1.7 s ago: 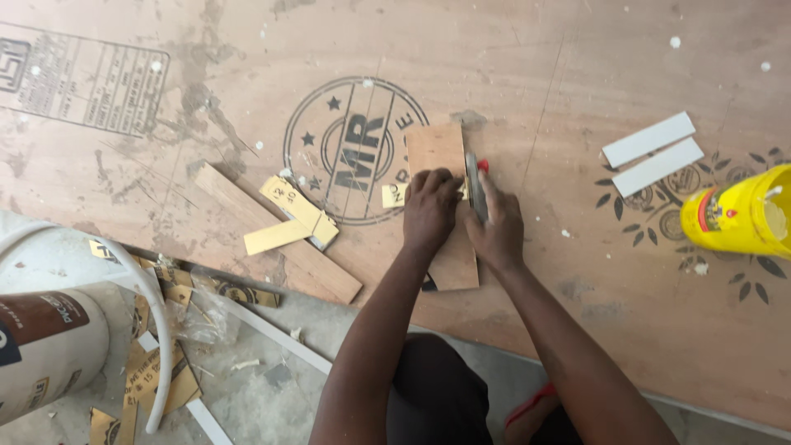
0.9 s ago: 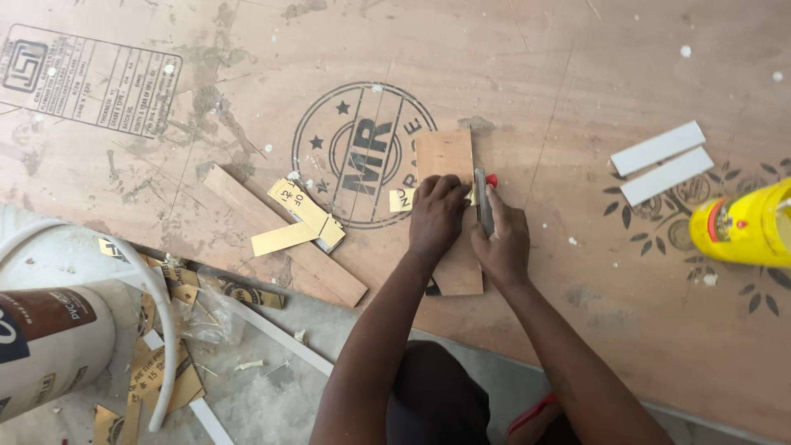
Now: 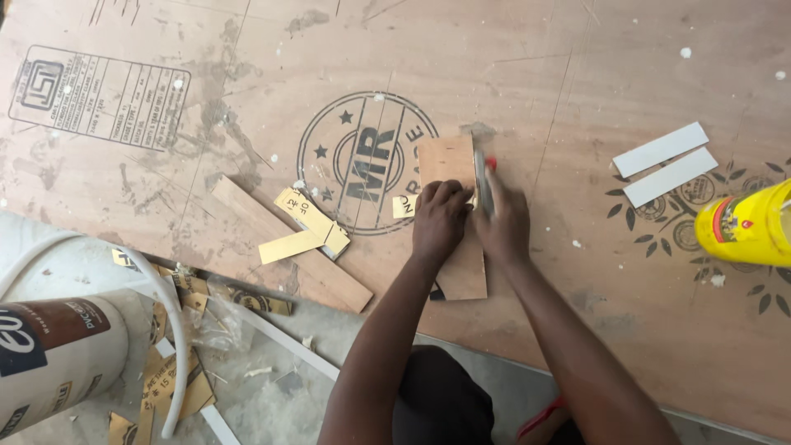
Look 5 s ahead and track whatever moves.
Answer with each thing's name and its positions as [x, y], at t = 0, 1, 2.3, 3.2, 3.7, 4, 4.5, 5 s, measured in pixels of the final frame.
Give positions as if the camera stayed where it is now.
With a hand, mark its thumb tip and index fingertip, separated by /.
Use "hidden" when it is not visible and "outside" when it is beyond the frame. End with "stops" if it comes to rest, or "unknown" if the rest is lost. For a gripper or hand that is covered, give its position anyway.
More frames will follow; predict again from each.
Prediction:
small grey hand plane with red knob: [484, 184] [481, 156] [485, 202] [486, 170] [482, 151] [482, 156] [483, 156] [483, 202]
right hand: [478, 208]/[492, 167] [475, 182]/[488, 142] [481, 231]/[492, 189] [479, 197]/[492, 157] [476, 180]/[490, 142] [476, 185]/[490, 144] [478, 182]/[489, 141] [480, 224]/[490, 185]

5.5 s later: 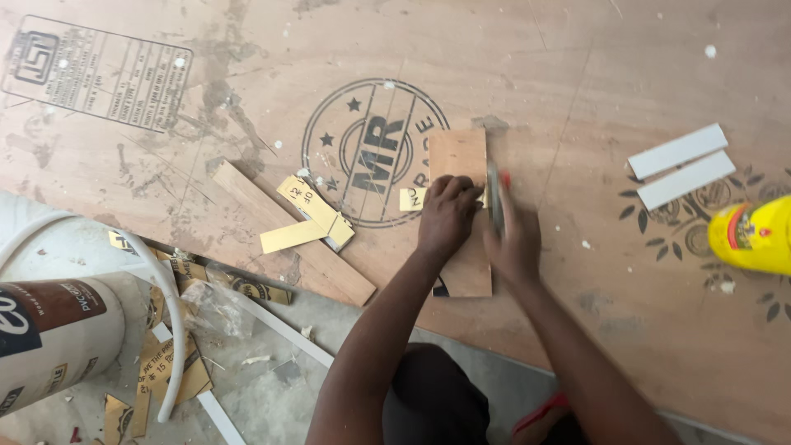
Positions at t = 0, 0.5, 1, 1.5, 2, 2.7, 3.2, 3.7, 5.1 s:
small grey hand plane with red knob: [497, 198] [503, 206] [502, 207] [498, 198] [498, 192] [495, 171] [498, 221] [500, 182] [496, 223]
right hand: [489, 221]/[501, 183] [498, 227]/[514, 190] [497, 232]/[513, 193] [494, 225]/[505, 182] [491, 217]/[505, 175] [487, 196]/[504, 154] [491, 247]/[505, 206] [490, 204]/[508, 163] [489, 244]/[504, 203]

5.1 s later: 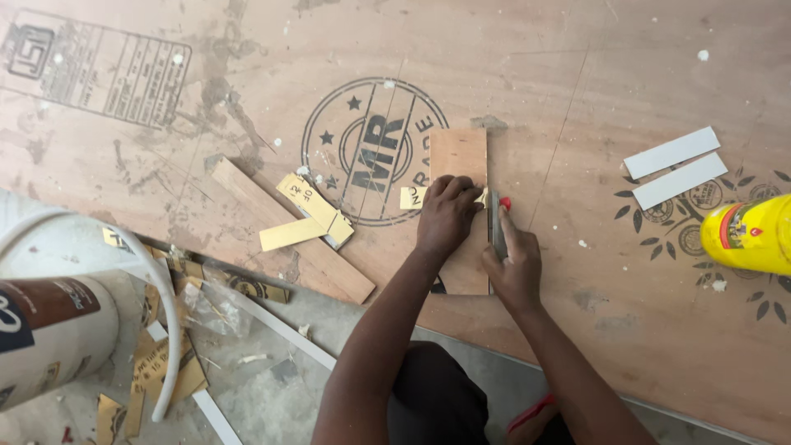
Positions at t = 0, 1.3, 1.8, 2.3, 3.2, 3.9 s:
small grey hand plane with red knob: [497, 224] [499, 211] [498, 164] [500, 153] [514, 206] [505, 191]
left hand: [479, 210]/[481, 192] [479, 208]/[481, 189] [480, 209]/[483, 194] [482, 208]/[483, 193] [482, 199]/[476, 173] [482, 201]/[481, 182]
right hand: [489, 244]/[504, 204] [489, 228]/[504, 188] [489, 187]/[507, 147] [491, 176]/[509, 138] [504, 232]/[526, 193] [497, 217]/[514, 175]

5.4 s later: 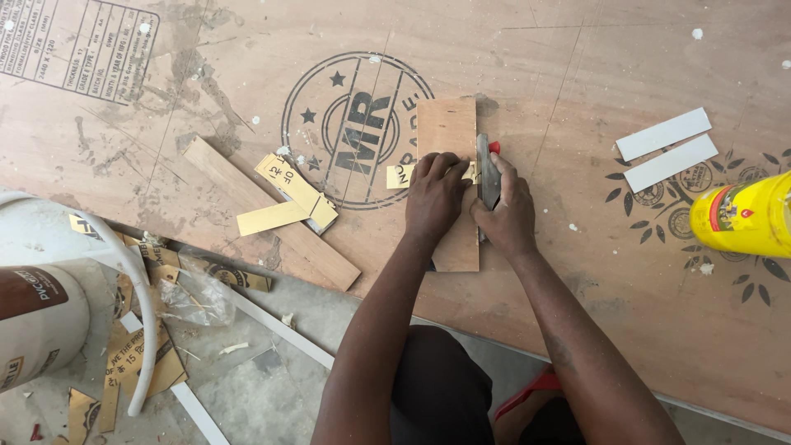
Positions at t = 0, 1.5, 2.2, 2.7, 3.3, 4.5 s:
small grey hand plane with red knob: [488, 169] [476, 148] [482, 168] [482, 171] [480, 167] [474, 167]
yellow-backed printed laminate strips: [409, 176] [403, 162] [405, 156] [404, 158] [404, 158] [398, 170]
wide rectangular plywood block: [449, 185] [442, 164] stops
left hand: [467, 184]/[467, 162] [460, 162]/[458, 142] [464, 166]/[462, 147] [462, 167]/[463, 146] [460, 165]/[464, 147] [457, 173]/[457, 153]
right hand: [479, 202]/[496, 153] [473, 191]/[486, 128] [476, 204]/[492, 151] [474, 205]/[491, 152] [470, 201]/[489, 147] [472, 203]/[482, 147]

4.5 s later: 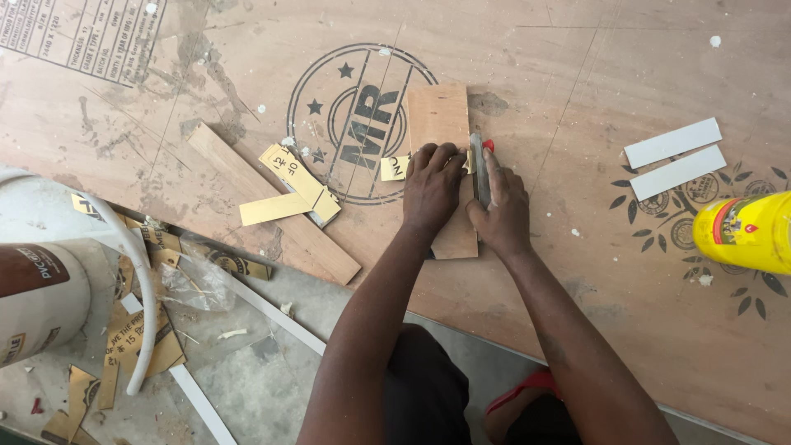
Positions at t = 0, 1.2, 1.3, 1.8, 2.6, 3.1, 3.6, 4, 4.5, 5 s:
small grey hand plane with red knob: [481, 168] [468, 154] [465, 176] [472, 173] [476, 132] [468, 183] [478, 139] [472, 138] [468, 184] [474, 141]
right hand: [476, 203]/[490, 149] [469, 196]/[493, 150] [468, 205]/[490, 159] [471, 207]/[491, 159] [475, 179]/[497, 128] [476, 212]/[495, 159] [475, 182]/[498, 133] [473, 178]/[496, 130] [474, 210]/[495, 161] [474, 182]/[499, 132]

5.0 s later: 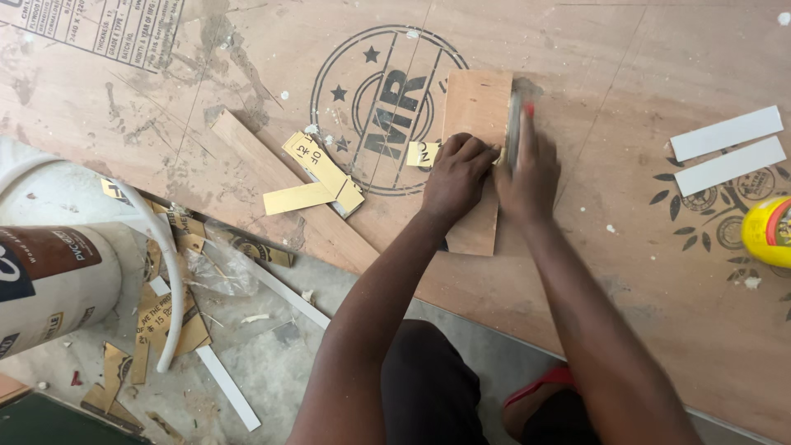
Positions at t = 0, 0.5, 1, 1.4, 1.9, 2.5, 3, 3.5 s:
small grey hand plane with red knob: [515, 129] [520, 101] [587, 217] [670, 342] stops
yellow-backed printed laminate strips: [431, 155] [433, 160] [450, 157] [549, 170] [653, 267] [616, 311] [639, 331] [637, 351]
left hand: [485, 169]/[496, 150] [490, 171]/[498, 153] [495, 170]/[489, 141] [537, 180]/[531, 168] [633, 271]/[624, 252] [643, 290]/[639, 256] [667, 305]/[656, 227] [666, 317]/[664, 269]
right hand: [501, 169]/[530, 117] [507, 136]/[535, 79] [531, 214]/[572, 171] [576, 199]/[590, 167] [675, 292]/[694, 271] [673, 275]/[682, 270] outside/[721, 271] [754, 322]/[726, 294]

